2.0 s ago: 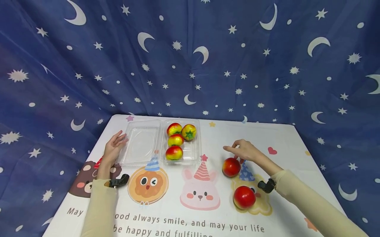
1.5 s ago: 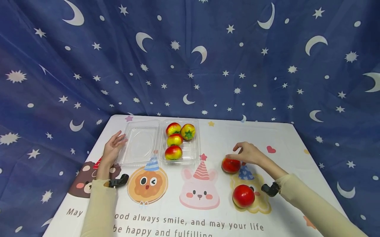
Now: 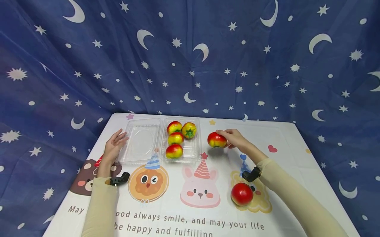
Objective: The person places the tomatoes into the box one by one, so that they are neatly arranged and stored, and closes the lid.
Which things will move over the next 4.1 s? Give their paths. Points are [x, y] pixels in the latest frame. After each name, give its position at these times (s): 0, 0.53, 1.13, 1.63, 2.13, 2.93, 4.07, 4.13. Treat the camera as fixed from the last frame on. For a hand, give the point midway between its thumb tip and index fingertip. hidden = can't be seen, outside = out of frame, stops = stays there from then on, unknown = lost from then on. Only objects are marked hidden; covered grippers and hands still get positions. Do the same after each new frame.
red and yellow tomato: [217, 140] [200, 135] [190, 139] [188, 141] stops
right hand: [218, 134] [200, 129] [190, 131] [186, 133] [189, 126] [227, 153] [241, 193] [241, 193]

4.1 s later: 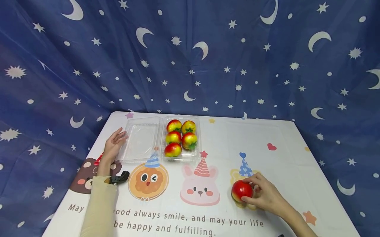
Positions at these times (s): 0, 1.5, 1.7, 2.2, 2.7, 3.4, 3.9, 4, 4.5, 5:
red and yellow tomato: [242, 191] [227, 145] [219, 140] [198, 139] [191, 146] [190, 148] stops
right hand: [241, 191] [229, 144] [221, 137] [201, 137] [192, 144] [191, 146] [193, 148] [193, 148] [191, 140] [201, 133]

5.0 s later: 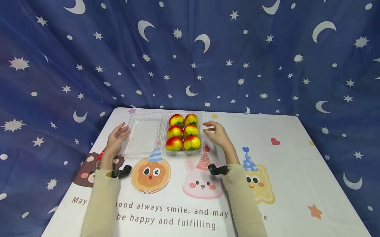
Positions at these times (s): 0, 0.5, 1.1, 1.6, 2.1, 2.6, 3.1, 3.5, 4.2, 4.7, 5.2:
clear plastic hinged box lid: [142, 134] [142, 134] [142, 134] [142, 132] [138, 127] [138, 124] [141, 121] [144, 120] [148, 120] [152, 120] [157, 121]
left hand: [127, 128] [126, 129] [125, 127] [123, 124] [118, 117] [116, 114] [119, 110] [125, 107] [135, 111] [142, 114] [147, 116]

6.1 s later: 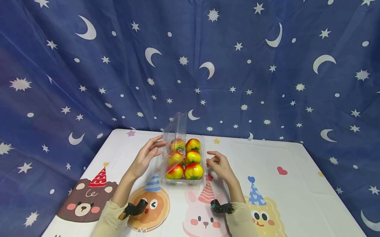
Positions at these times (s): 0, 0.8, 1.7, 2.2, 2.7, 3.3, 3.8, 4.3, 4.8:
clear plastic hinged box lid: [173, 147] [183, 151] [185, 156] stops
left hand: [160, 142] [169, 147] [179, 153] [181, 155] [185, 159] [187, 161] [187, 162] [188, 164] [188, 165]
right hand: [207, 157] [207, 156] [208, 156] [206, 165] [204, 165] [204, 166] [206, 163] [209, 136] [202, 135]

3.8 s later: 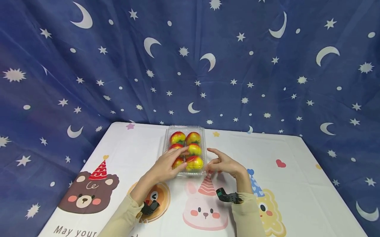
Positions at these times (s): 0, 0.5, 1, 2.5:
right hand: [207, 156] [209, 130] [202, 129] [202, 132]

